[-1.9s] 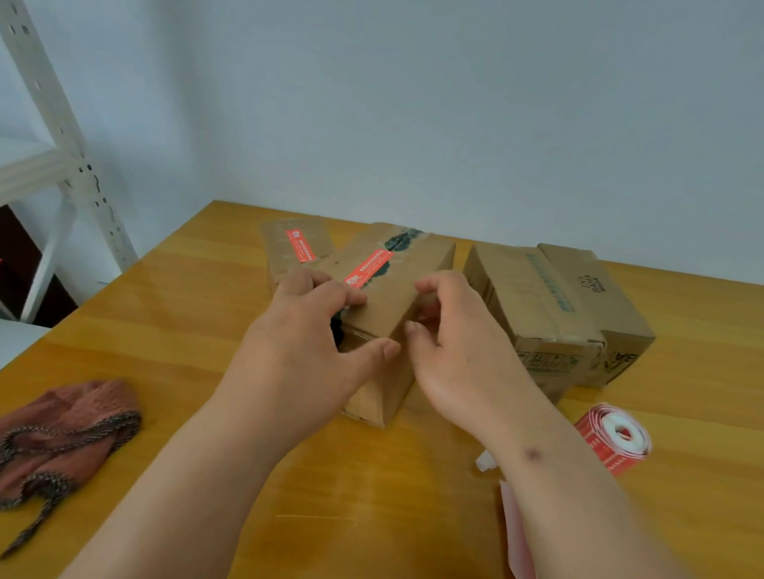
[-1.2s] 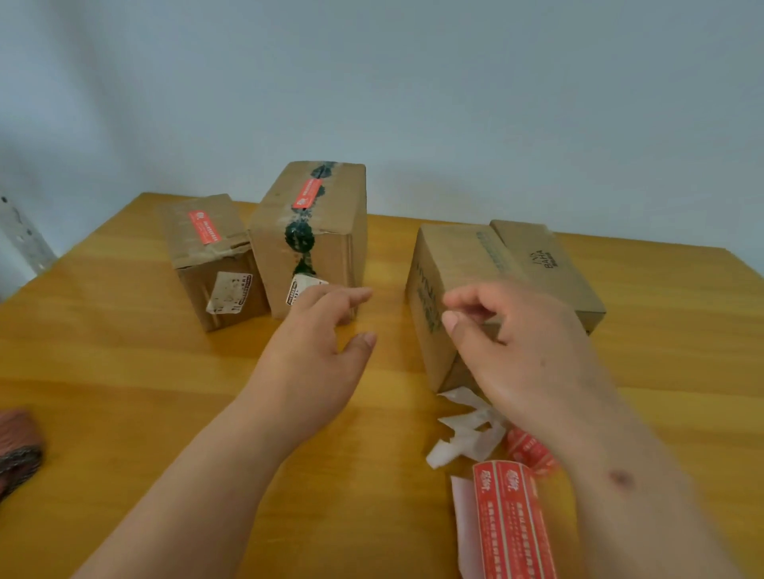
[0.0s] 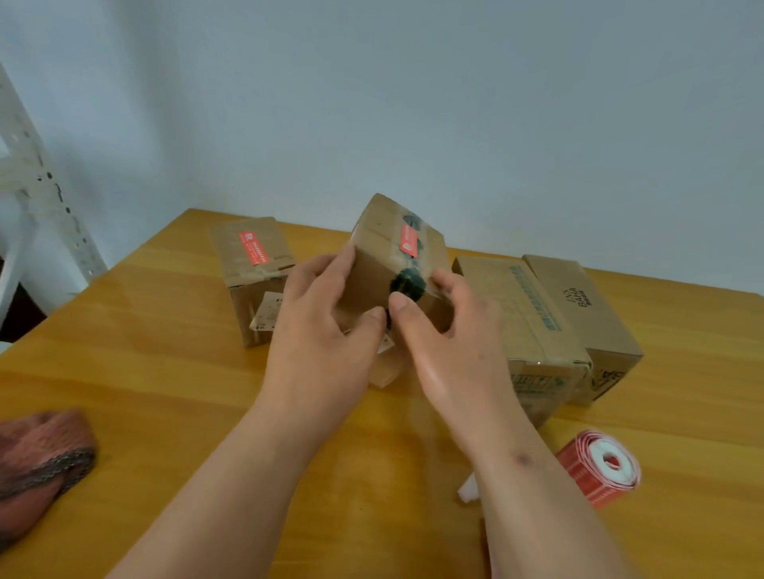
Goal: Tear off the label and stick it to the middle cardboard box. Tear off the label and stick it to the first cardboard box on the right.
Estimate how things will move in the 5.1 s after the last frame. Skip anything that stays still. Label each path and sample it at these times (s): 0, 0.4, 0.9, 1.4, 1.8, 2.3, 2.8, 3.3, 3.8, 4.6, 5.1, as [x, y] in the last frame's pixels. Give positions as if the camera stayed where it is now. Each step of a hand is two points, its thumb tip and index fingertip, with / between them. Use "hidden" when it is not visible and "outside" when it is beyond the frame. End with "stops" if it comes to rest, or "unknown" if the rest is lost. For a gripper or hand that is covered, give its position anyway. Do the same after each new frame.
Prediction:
large cardboard box with green-patterned tape: [395, 272] hidden hidden hidden [347, 265] stops
sheet of red labels: [542, 504] [542, 504] [542, 504] [542, 504] [542, 504] [542, 504] [542, 504] [496, 546] [489, 562] [499, 544] [499, 554]

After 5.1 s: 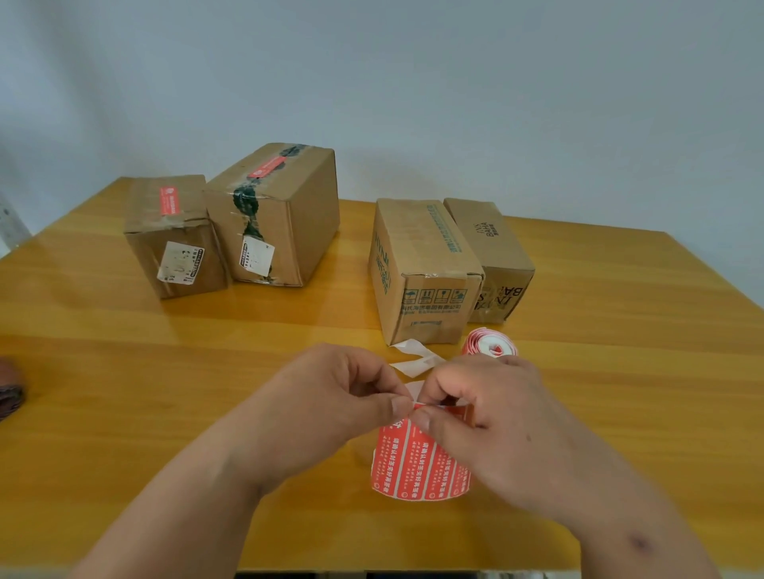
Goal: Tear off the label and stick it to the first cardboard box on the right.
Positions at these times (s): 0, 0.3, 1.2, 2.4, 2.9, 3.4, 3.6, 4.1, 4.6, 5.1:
sheet of red labels: [421, 452] [425, 458] [420, 450] [440, 434] [441, 432] [452, 438] [455, 438] [453, 426] [458, 432] [471, 437]
left hand: [415, 397]/[412, 415] [423, 387]/[416, 418] [432, 383]/[420, 413] [431, 388]/[436, 368] [427, 379]/[435, 365] [444, 378]/[436, 353] [442, 390]/[438, 351] [435, 377]/[424, 320] [429, 381]/[420, 324] [434, 381]/[422, 317]
right hand: [403, 405]/[426, 419] [409, 409]/[441, 426] [412, 411]/[436, 414] [416, 422]/[454, 431] [423, 413]/[474, 426] [418, 431]/[437, 426] [412, 429]/[458, 439] [420, 416]/[450, 418] [414, 414]/[450, 411] [413, 412]/[441, 373]

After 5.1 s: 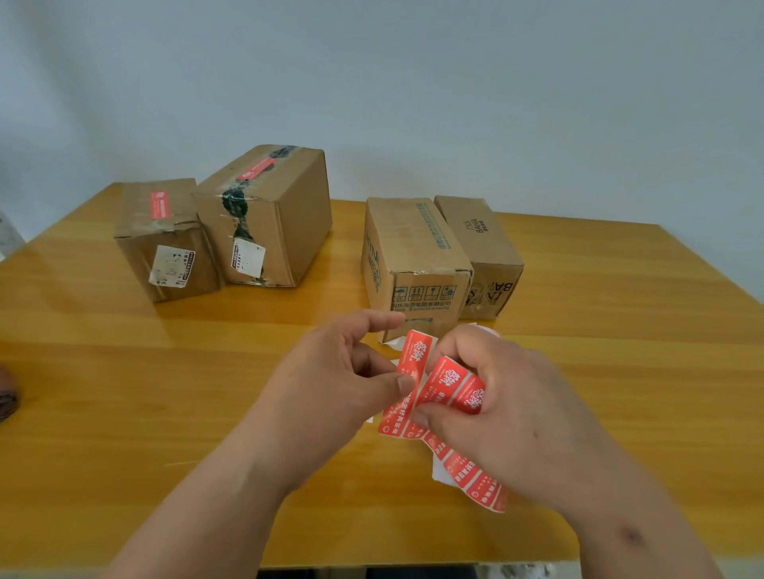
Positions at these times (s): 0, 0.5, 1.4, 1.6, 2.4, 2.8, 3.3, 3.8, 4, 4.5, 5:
sheet of red labels: [454, 430] [458, 431] [459, 425] [464, 430] [468, 431] [460, 416] [448, 463] stops
single red label: [406, 383] [408, 374] [414, 359] [419, 357] [406, 342] [382, 329] [396, 336] [385, 364] [383, 372] [382, 383] [359, 350]
left hand: [420, 377]/[409, 313] [418, 368]/[408, 312] [420, 366]/[408, 298] [421, 365]/[408, 298] [407, 356]/[387, 303] [381, 344]/[367, 300] [395, 345]/[391, 318] [409, 334]/[407, 315] [404, 340]/[401, 322] [411, 351]/[399, 341] [428, 336]/[421, 341]
right hand: [399, 407]/[426, 368] [403, 400]/[436, 363] [395, 402]/[430, 326] [405, 396]/[435, 327] [409, 391]/[435, 337] [413, 364]/[438, 328] [425, 287]/[422, 284] [416, 313]/[405, 328] [416, 324]/[405, 351] [412, 334]/[415, 366] [404, 339]/[399, 359]

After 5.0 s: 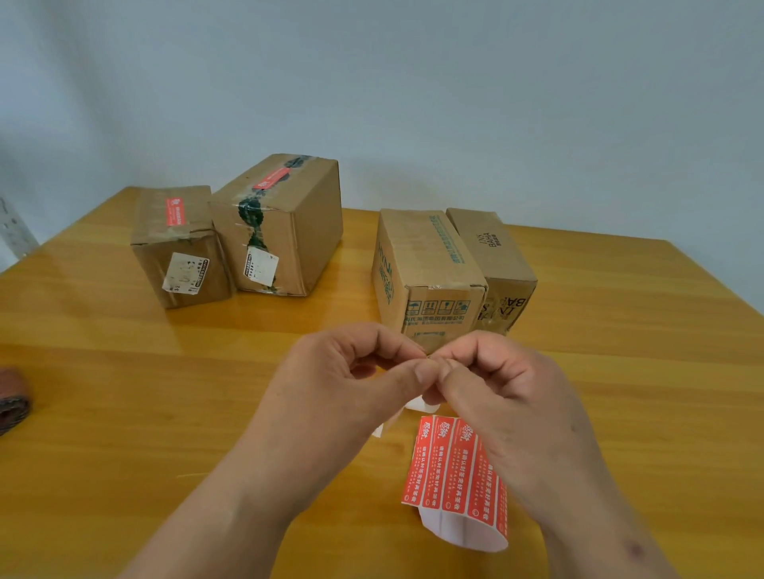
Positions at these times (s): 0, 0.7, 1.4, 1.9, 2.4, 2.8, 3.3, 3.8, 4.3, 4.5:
cardboard box with teal HYNAUT print: [427, 278] [427, 278] [427, 278] [427, 278] [427, 278] [427, 278] [427, 278] [424, 277] [338, 293] [299, 348]
single red label: [380, 369] [350, 325] [403, 342] [393, 342] [393, 324] [393, 327] [383, 304] [459, 214] [369, 222] [296, 301]
white label backing strip: hidden [489, 368] [396, 412] stops
left hand: [451, 357]/[443, 362] [312, 291]/[320, 309] [368, 332]/[384, 307] [372, 335]/[373, 323] [361, 307]/[365, 319] [383, 309]/[374, 272] [351, 284]/[351, 240] [401, 281]/[386, 246] [285, 225]/[291, 224] [218, 273]/[234, 270]
right hand: [425, 358]/[420, 379] [508, 341]/[503, 364] [419, 342]/[412, 336] [416, 334]/[408, 306] [418, 324]/[413, 335] [418, 325]/[401, 332] [418, 303]/[398, 298] [446, 252]/[465, 219] [376, 301]/[381, 249] [305, 377]/[307, 325]

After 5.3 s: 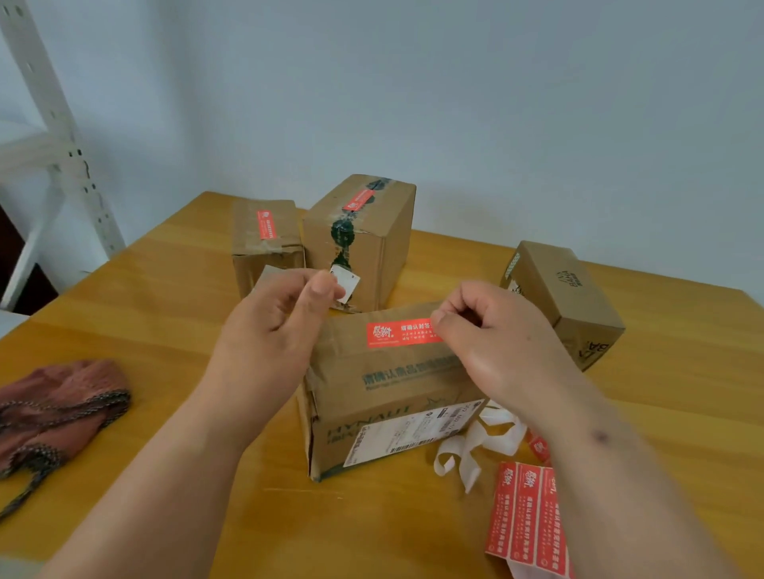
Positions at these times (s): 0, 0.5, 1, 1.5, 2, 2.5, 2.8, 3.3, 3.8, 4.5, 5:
single red label: [403, 333] [391, 341] [397, 338] [395, 345] [400, 345] [403, 348] stops
left hand: [323, 270]/[347, 290] [372, 321]/[359, 348] [369, 322]/[356, 349] [370, 324]/[357, 352] [391, 332]/[365, 350] [386, 328]/[351, 319] [361, 317]/[364, 299] [379, 343]/[376, 305] [400, 339]/[374, 293] [382, 341]/[375, 284] [333, 336]/[372, 290]
right hand: [432, 306]/[437, 330] [410, 309]/[420, 332] [421, 304]/[431, 252] [409, 317]/[413, 266] [405, 320]/[408, 266] [430, 303]/[438, 264] [437, 300]/[435, 274] [427, 331]/[428, 285] [415, 342]/[429, 283] [417, 328]/[435, 283] [456, 324]/[439, 294]

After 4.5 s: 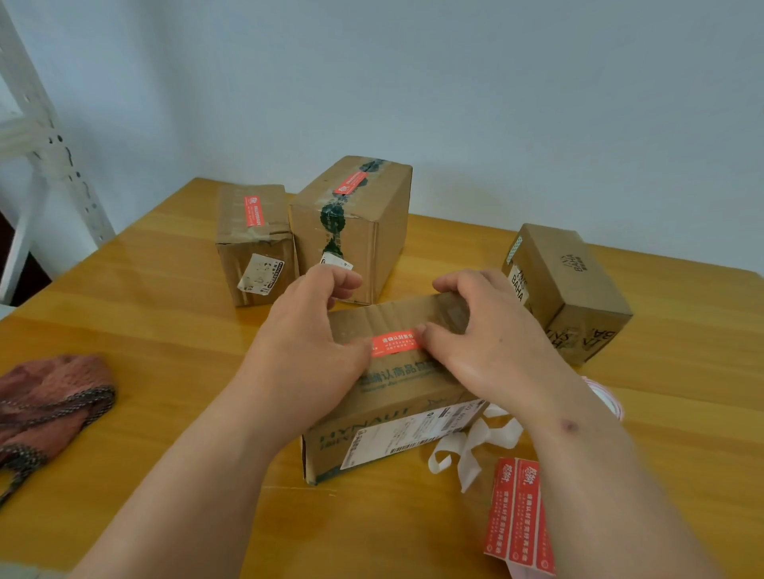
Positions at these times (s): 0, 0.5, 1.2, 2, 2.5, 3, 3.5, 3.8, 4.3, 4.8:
cardboard box with teal HYNAUT print: [392, 389] [392, 390] [367, 356] [374, 386] [416, 416] stops
sheet of red labels: [519, 517] [519, 517] [519, 517] [519, 517] [519, 517] [547, 520] [542, 500] [536, 502] [538, 511] [529, 528]
left hand: [372, 333]/[364, 272] [320, 329]/[360, 278] [277, 291]/[288, 304] [273, 295]/[271, 341] [386, 319]/[390, 295] [527, 472]/[539, 458] [564, 459]/[555, 491] [578, 456]/[567, 479] [579, 459]/[567, 502] [579, 470]/[564, 521]
right hand: [410, 318]/[429, 269] [451, 314]/[433, 281] [462, 317]/[483, 270] [462, 314]/[466, 281] [512, 411]/[510, 398] [549, 455]/[522, 424] [568, 464]/[567, 447] [572, 472]/[583, 484] [567, 480]/[580, 500] [564, 496]/[577, 514]

